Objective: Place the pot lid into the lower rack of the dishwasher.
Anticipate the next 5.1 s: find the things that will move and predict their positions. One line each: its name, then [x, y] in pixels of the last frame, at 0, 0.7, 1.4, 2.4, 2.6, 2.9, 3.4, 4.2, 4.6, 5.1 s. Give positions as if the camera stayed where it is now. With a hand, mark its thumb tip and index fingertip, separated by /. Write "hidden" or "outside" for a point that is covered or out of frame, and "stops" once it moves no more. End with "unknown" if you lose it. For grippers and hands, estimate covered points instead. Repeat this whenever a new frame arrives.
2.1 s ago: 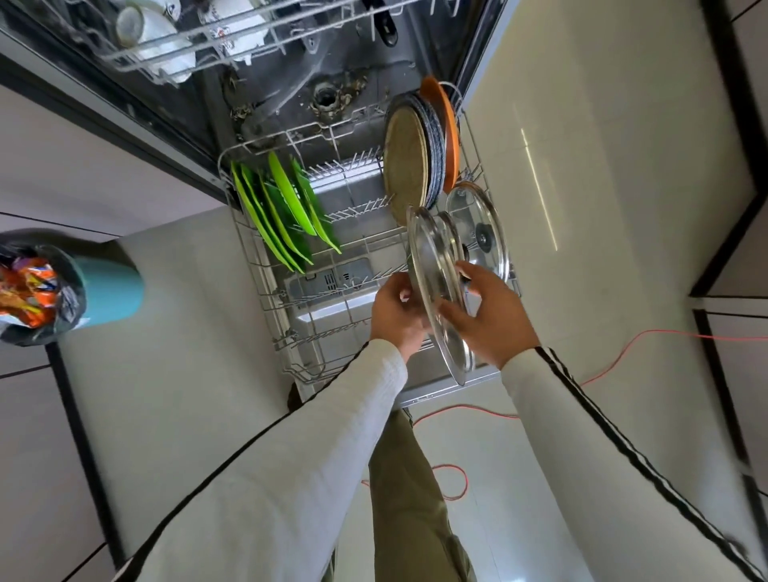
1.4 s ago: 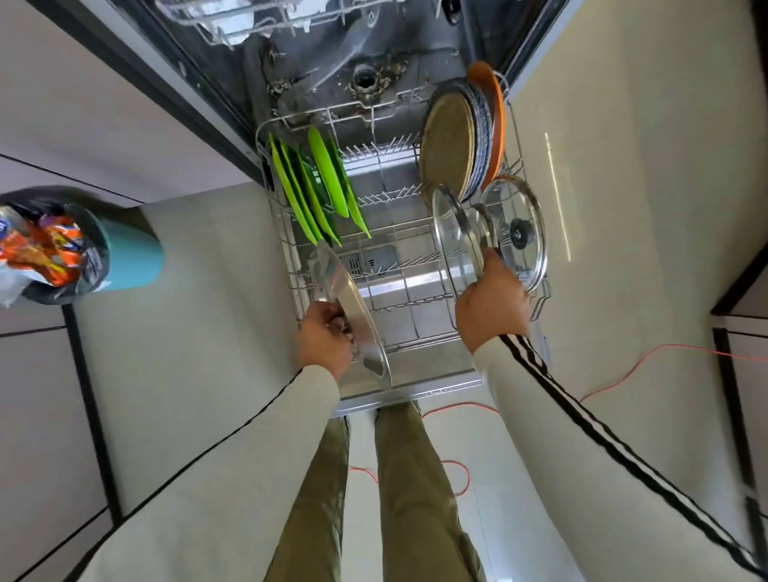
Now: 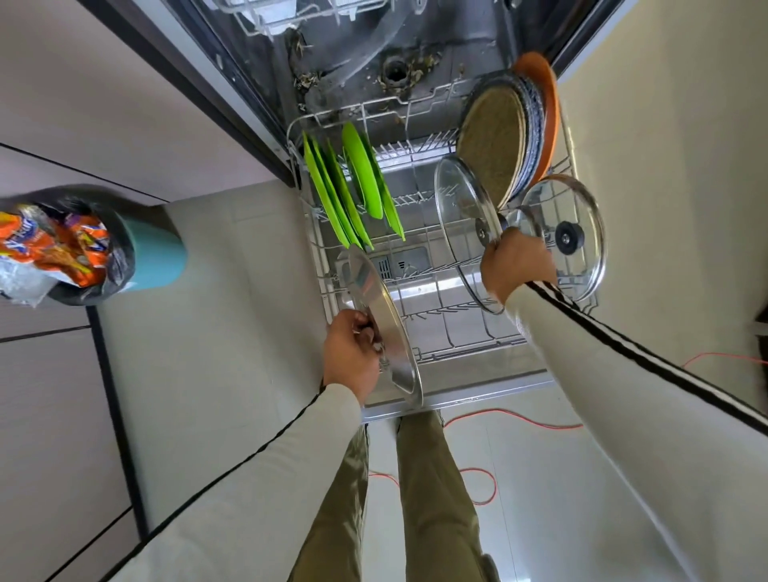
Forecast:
stainless steel pot lid: [382, 324] [383, 327] [418, 294] [441, 264] [439, 250] stops
left hand: [360, 340]/[369, 332] [361, 342]/[370, 335] [377, 323]/[367, 305] [374, 339]/[372, 326] [372, 342]/[373, 329] [351, 402]/[340, 368] outside unknown
right hand: [498, 238]/[510, 245] [476, 249]/[503, 220] [442, 328]/[443, 343] [458, 302]/[474, 310] [460, 317]/[478, 316] [436, 385]/[448, 354] [75, 566]/[41, 449] unknown

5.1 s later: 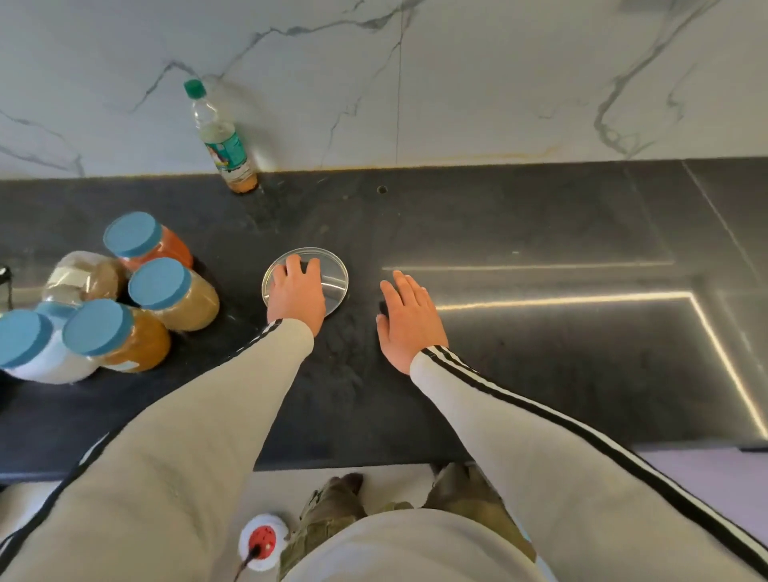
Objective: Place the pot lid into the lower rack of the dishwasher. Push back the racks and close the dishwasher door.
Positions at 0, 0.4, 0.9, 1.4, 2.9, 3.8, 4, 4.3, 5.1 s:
small glass pot lid with black knob: [305, 282] [374, 309] outside outside outside outside stops
left hand: [315, 296]/[311, 261] [371, 317]/[384, 289] outside outside outside outside outside outside outside
right hand: [381, 311]/[387, 280] [418, 380]/[441, 350] outside outside outside outside outside outside outside

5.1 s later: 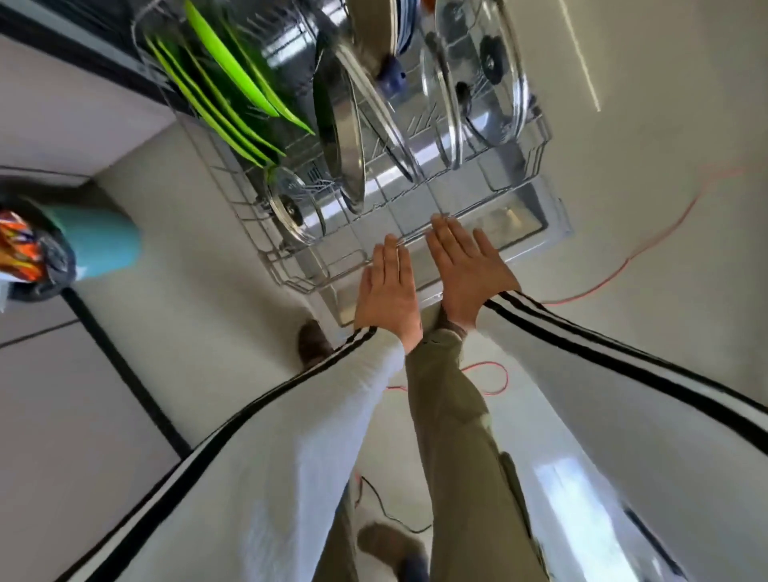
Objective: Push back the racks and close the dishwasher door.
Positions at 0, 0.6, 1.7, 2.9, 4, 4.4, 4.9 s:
lower wire dishwasher rack: [354, 108] [354, 108] outside outside outside stops
silver dishwasher door: [396, 192] [396, 192] [396, 192] [396, 192] [396, 192] [386, 175] [388, 173]
left hand: [412, 301]/[397, 242] [413, 306]/[393, 249] [347, 148]/[305, 73] [284, 3]/outside [401, 288]/[369, 244] [410, 319]/[395, 282] [400, 313]/[395, 279]
right hand: [445, 278]/[434, 227] [437, 273]/[435, 224] [384, 120]/[346, 51] outside [442, 248]/[424, 207] [461, 290]/[448, 259] [474, 277]/[453, 255]

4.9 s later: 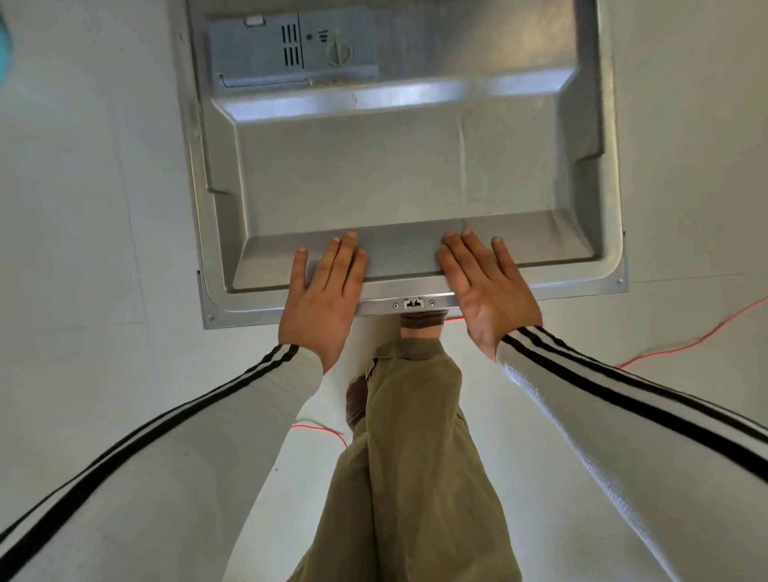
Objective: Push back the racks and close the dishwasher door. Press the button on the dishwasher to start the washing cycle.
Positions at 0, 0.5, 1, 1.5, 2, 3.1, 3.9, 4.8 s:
silver dishwasher door: [402, 102] [397, 65] outside hidden hidden hidden hidden hidden
left hand: [339, 302]/[352, 245] [345, 312]/[354, 239] [260, 198]/outside unknown
right hand: [466, 290]/[450, 245] [483, 297]/[461, 229] [645, 182]/outside unknown

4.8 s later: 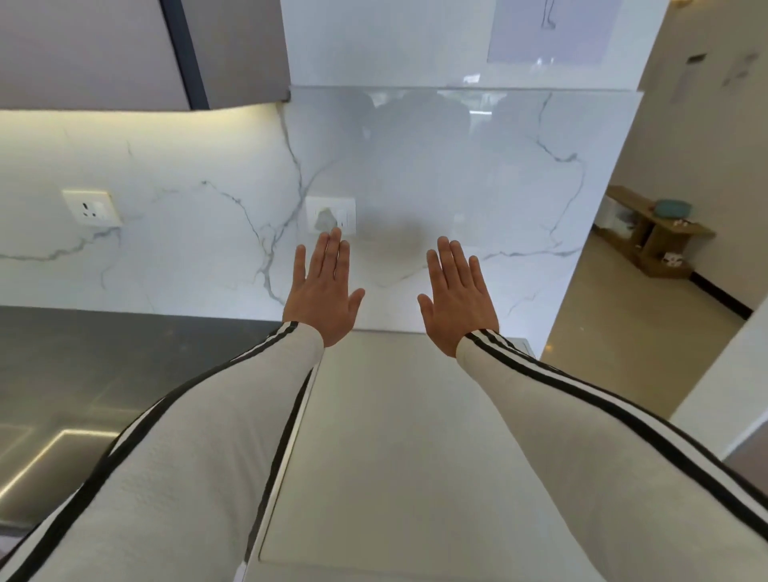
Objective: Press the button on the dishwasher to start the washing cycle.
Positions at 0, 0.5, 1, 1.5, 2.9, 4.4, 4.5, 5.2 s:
left hand: [358, 285]/[336, 239] [342, 190]/[322, 139] [336, 245]/[325, 205] [358, 257]/[347, 226] [343, 538]/[337, 480] outside/[264, 576] outside/[263, 579] outside
right hand: [426, 293]/[439, 250] [412, 195]/[430, 148] [396, 219]/[404, 179] [382, 269]/[385, 242] [398, 541]/[405, 491] outside outside outside

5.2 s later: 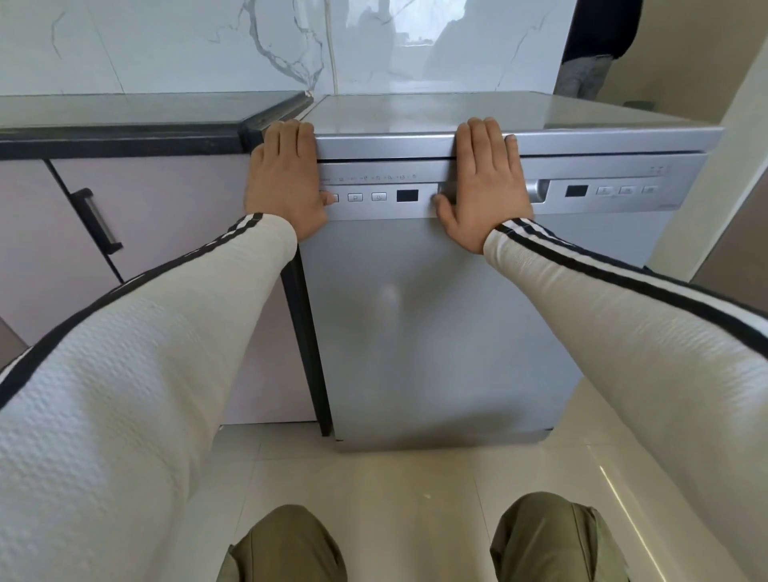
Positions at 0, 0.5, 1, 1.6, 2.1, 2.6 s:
right hand: [441, 196]/[469, 131] [438, 194]/[470, 130] [440, 204]/[468, 132] [445, 210]/[469, 133] [443, 206]/[468, 136] [459, 195]/[470, 129]

